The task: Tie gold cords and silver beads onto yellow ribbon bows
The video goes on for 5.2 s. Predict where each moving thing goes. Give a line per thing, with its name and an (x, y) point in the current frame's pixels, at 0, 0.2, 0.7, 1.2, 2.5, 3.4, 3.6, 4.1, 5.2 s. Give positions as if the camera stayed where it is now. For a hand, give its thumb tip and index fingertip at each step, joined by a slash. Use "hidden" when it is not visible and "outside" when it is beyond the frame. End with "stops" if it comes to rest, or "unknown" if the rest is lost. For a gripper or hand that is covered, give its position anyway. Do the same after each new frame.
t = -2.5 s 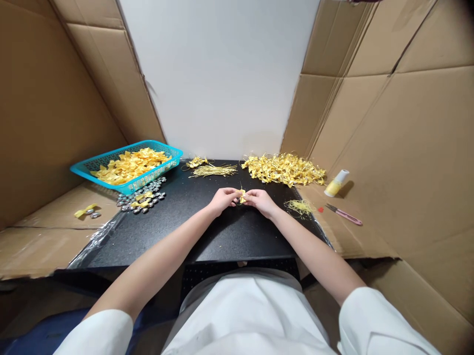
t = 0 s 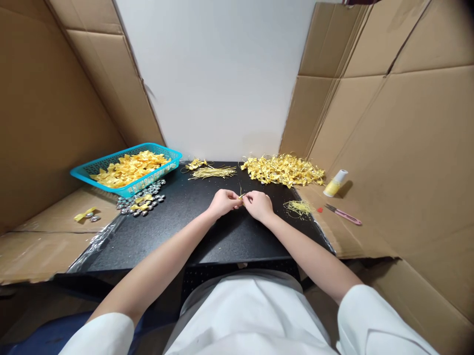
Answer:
yellow ribbon bow with silver bead: (241, 200) (243, 202) (244, 202) (245, 202) (246, 201) (248, 209) (249, 210) (252, 212) (246, 203)
thin gold cord: (241, 191) (240, 192) (241, 192) (241, 192) (242, 192) (251, 200) (251, 199) (253, 199) (242, 194)
left hand: (242, 202)/(239, 204) (243, 203)/(240, 205) (243, 202)/(241, 204) (244, 204)/(242, 204) (246, 203)/(242, 202) (248, 210)/(244, 209) (248, 210)/(244, 210) (251, 212)/(246, 212) (245, 203)/(239, 204)
right hand: (243, 197)/(242, 203) (241, 197)/(241, 206) (240, 196)/(239, 204) (241, 198)/(238, 202) (243, 196)/(242, 196) (253, 181)/(261, 181) (253, 180)/(262, 181) (249, 186)/(252, 184) (242, 197)/(241, 199)

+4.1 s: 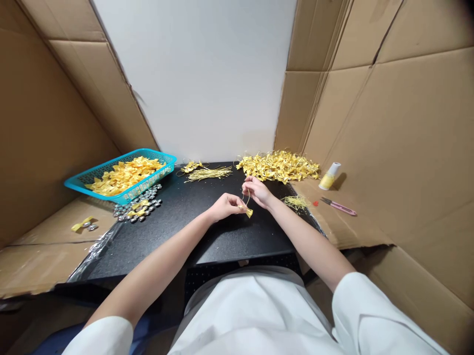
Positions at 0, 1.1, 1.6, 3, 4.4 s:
yellow ribbon bow with silver bead: (248, 211) (242, 202) (238, 197) (231, 190) (249, 211)
thin gold cord: (248, 198) (238, 193) (240, 188) (238, 199) (253, 198)
left hand: (247, 211)/(242, 211) (241, 202)/(235, 204) (238, 196)/(235, 198) (230, 192)/(228, 192) (247, 210)/(245, 210)
right hand: (244, 185)/(247, 182) (238, 197)/(237, 198) (247, 183)/(248, 186) (241, 194)/(249, 195) (254, 172)/(259, 176)

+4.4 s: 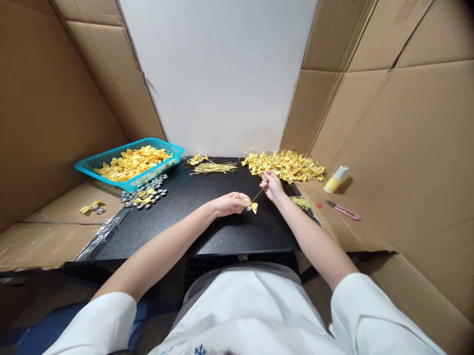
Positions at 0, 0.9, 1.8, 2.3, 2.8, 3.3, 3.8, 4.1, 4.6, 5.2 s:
yellow ribbon bow with silver bead: (253, 207) (242, 183) stops
thin gold cord: (258, 194) (234, 178) (235, 178) (234, 178) (234, 178) (243, 192) stops
left hand: (252, 205)/(249, 206) (242, 183)/(238, 183) stops
right hand: (260, 169)/(264, 174) (249, 187)/(248, 192) (249, 186)/(248, 192) (248, 187)/(247, 192) (247, 186)/(246, 191) (244, 187)/(244, 189) stops

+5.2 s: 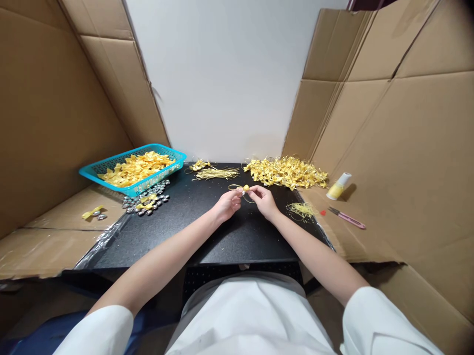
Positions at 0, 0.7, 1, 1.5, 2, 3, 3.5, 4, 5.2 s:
thin gold cord: (246, 198) (235, 185) (235, 186) (234, 186) (235, 185) (235, 185) (235, 183) (235, 184) (235, 188)

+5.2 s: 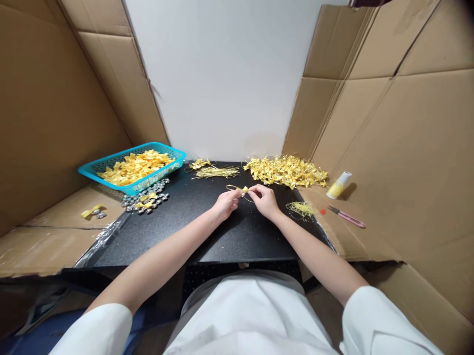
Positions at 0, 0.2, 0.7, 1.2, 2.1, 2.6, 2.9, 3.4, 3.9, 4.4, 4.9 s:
thin gold cord: (235, 186) (235, 187) (238, 187) (239, 185) (248, 201) (248, 203) (248, 202) (247, 202) (242, 190) (245, 193) (246, 199)

